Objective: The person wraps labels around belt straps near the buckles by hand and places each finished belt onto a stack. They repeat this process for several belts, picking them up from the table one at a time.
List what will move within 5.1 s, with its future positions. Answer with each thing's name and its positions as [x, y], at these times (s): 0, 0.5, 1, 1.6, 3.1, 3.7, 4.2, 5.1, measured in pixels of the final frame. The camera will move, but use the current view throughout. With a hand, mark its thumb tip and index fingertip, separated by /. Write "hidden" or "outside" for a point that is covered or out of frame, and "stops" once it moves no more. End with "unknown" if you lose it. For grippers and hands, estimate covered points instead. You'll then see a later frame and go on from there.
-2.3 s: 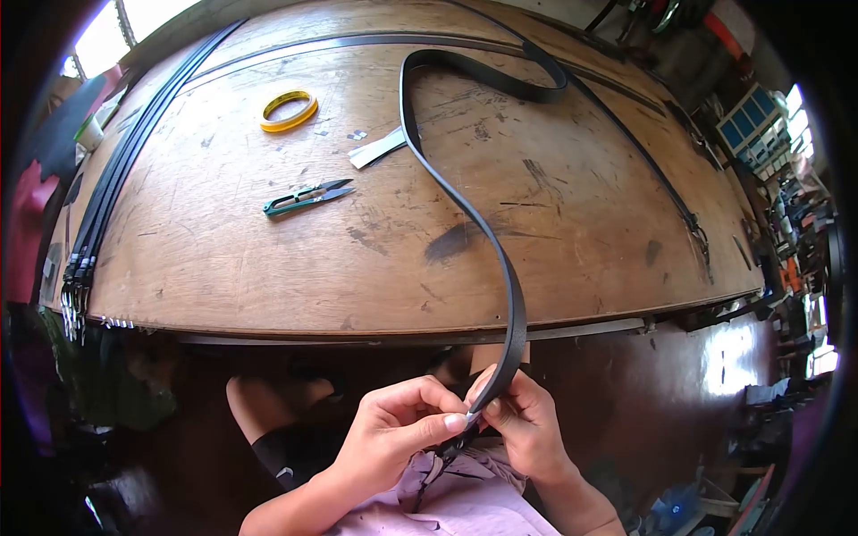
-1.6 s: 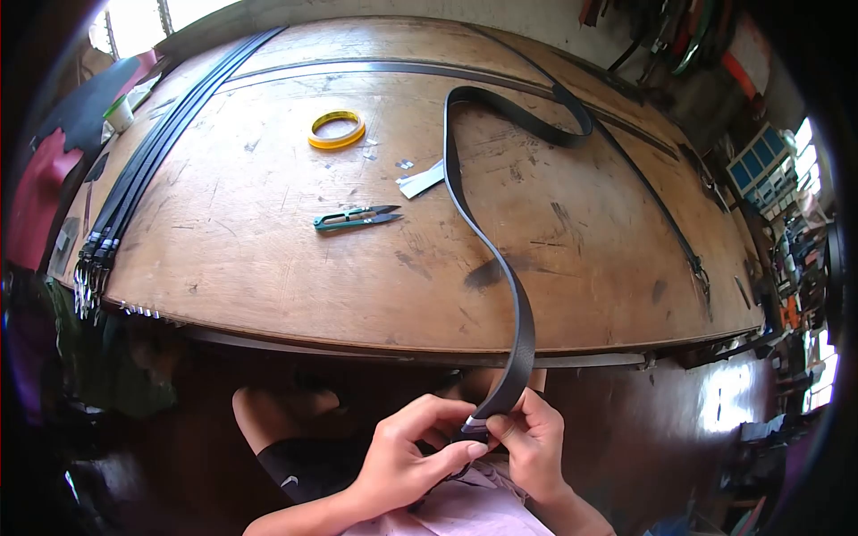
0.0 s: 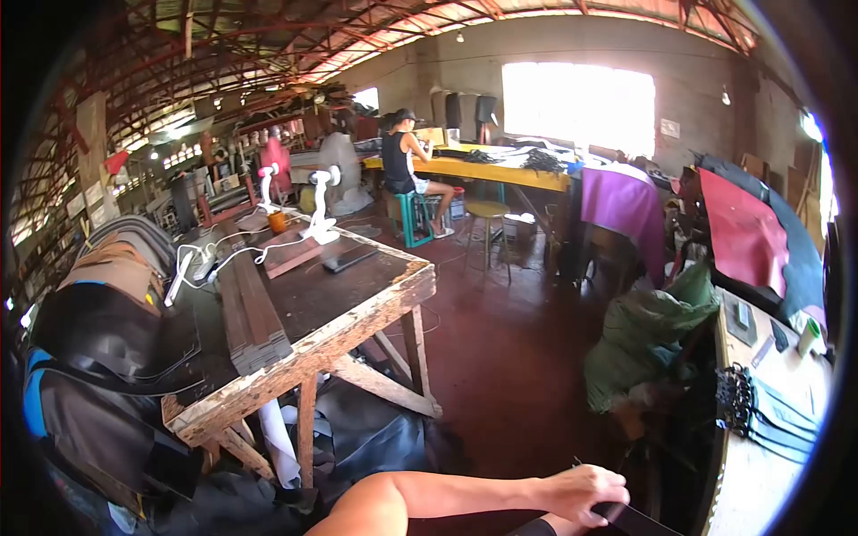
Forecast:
black leather belt: [641, 523] [698, 521] [813, 355] [798, 410] [794, 416] [792, 410] [799, 409] [800, 425]
left hand: [598, 520]/[620, 500] [457, 488]/[462, 475] [528, 449]/[540, 428] [755, 392]/[755, 379] [742, 357]/[744, 354] [728, 363]/[734, 355] [760, 388]/[762, 370] [767, 378]/[772, 366]

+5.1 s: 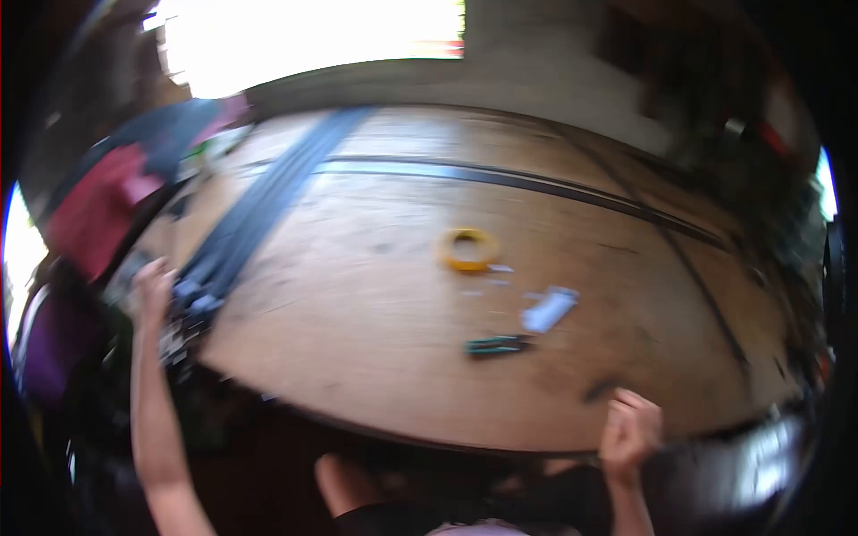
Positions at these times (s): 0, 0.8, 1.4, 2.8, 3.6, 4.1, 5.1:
black leather belt: [670, 245] [670, 245] [658, 274] [631, 262] stops
paper label strip: hidden hidden hidden [586, 310] [598, 290] [591, 309] [595, 314]
green thread snips: [497, 346] [497, 346] [497, 346] [511, 343] [559, 264] [532, 262] hidden
left hand: [168, 272]/[162, 259] [496, 393]/[495, 385] [512, 383]/[514, 377] [523, 340]/[523, 321] [581, 277]/[569, 281] [552, 273]/[536, 261] [579, 302]/[576, 291]
right hand: [619, 412]/[617, 407] [740, 351]/[753, 343] [688, 432]/[682, 415] [591, 298]/[586, 304] [617, 278]/[605, 286] [590, 304]/[582, 302] [592, 298]/[580, 295]

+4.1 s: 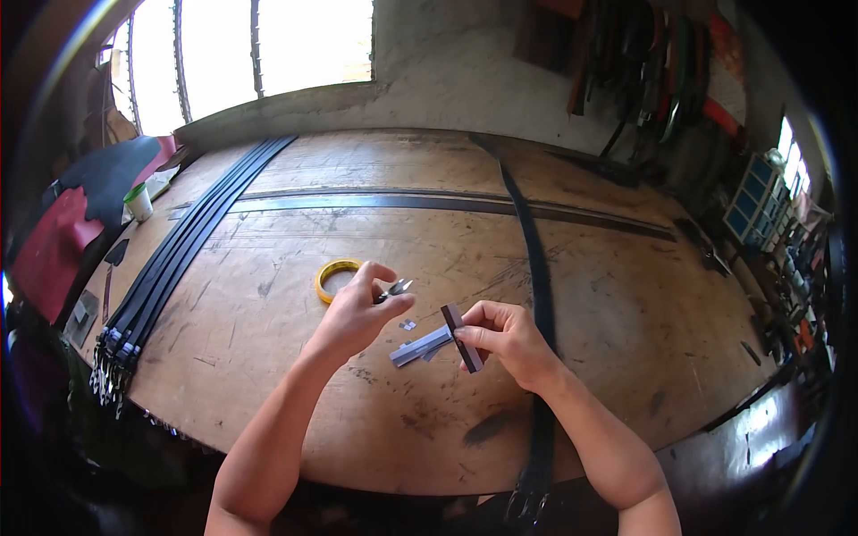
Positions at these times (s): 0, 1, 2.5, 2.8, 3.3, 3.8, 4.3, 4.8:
black leather belt: [540, 275] [540, 275] [540, 275] [540, 275] [540, 275] [539, 285] [548, 286] [555, 363]
paper label strip: [461, 338] [466, 343] [432, 318] [417, 319] [427, 293] [430, 296] [407, 266] outside
green thread snips: [393, 291] hidden hidden hidden hidden [345, 344] stops
left hand: [413, 300]/[400, 288] [441, 332]/[442, 318] [406, 310]/[410, 303] [385, 315]/[383, 301] [414, 313]/[420, 302] [420, 315]/[423, 303] [395, 286]/[397, 273] outside
right hand: [458, 333]/[452, 330] [459, 326]/[447, 322] [421, 303]/[414, 305] [413, 302]/[410, 301] [457, 343]/[452, 322] [554, 479]/[509, 457] [613, 500]/[605, 463] outside/[429, 527]

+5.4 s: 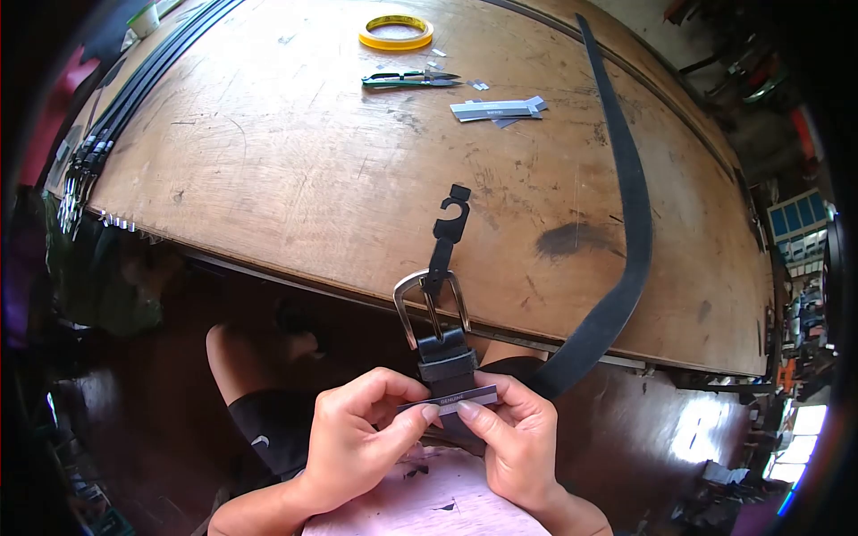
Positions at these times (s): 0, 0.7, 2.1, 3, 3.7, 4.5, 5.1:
black leather belt: [638, 228] [639, 228] [636, 206] [630, 109] [694, 167] [689, 198] [689, 189]
paper label strip: [457, 399] [457, 395] [455, 395] [663, 138] [518, 255] [513, 262] [521, 259]
left hand: [432, 410]/[420, 400] [431, 403]/[416, 403] [433, 411]/[431, 407] [460, 421]/[462, 410] [462, 335]/[490, 293] [454, 328]/[497, 287] [462, 317]/[517, 275]
right hand: [464, 406]/[456, 374] [466, 401]/[456, 369] [463, 400]/[453, 386] [681, 144]/[674, 134] [519, 286]/[521, 264] [535, 265]/[538, 249] [531, 274]/[538, 256]

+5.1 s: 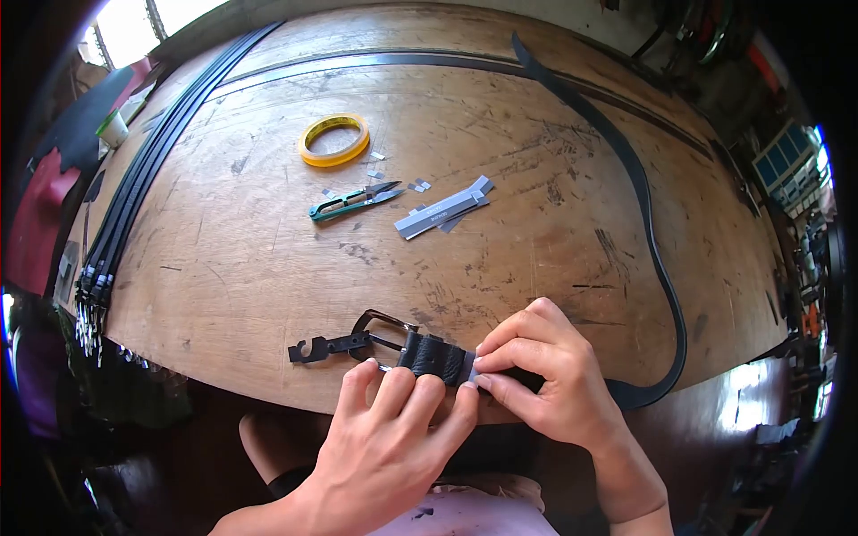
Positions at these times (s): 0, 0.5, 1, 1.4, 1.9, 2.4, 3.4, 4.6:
black leather belt: [650, 234] [660, 233] [632, 170] [629, 168] [664, 255] [660, 292] [656, 302] [682, 291]
left hand: [431, 429]/[471, 389] [438, 434]/[465, 388] [273, 413]/[268, 410] [173, 378]/[183, 384] [413, 410]/[402, 401] [464, 382]/[465, 369] [459, 374]/[467, 369] [472, 375]/[471, 368]
right hand: [488, 380]/[490, 367] [488, 375]/[490, 369] [492, 377]/[490, 372] [490, 378]/[490, 372] [489, 372]/[490, 367] [492, 369]/[494, 361] [494, 367]/[495, 362] [465, 434]/[474, 399]

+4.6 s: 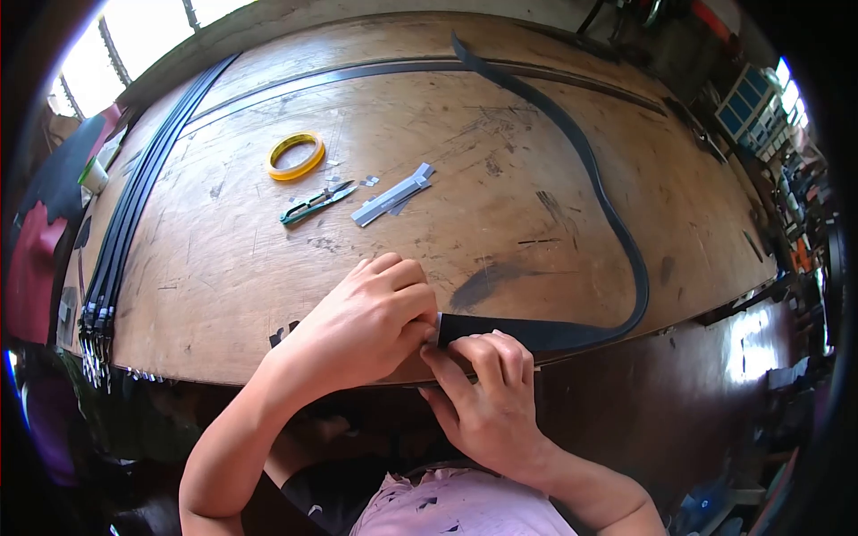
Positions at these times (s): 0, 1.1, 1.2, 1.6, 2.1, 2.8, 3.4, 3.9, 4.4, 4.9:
black leather belt: [614, 221] [615, 215] [622, 217] [618, 212] [625, 215] [630, 210] [636, 205] [569, 135] [526, 102] [547, 112]
left hand: [428, 329]/[426, 321] [417, 298]/[416, 281] [404, 326]/[414, 304] [440, 385]/[434, 323] [413, 356]/[430, 334] [421, 335]/[428, 297] [433, 347]/[442, 323] [432, 344]/[455, 311] [431, 334]/[454, 309] [437, 344]/[454, 327]
right hand: [437, 390]/[434, 351] [434, 390]/[436, 357] [435, 389]/[436, 355] [436, 383]/[442, 353] [437, 386]/[448, 356] [442, 384]/[451, 363] [476, 344]/[486, 330] [479, 334]/[471, 308] [473, 299]/[470, 289] [480, 304]/[493, 298]

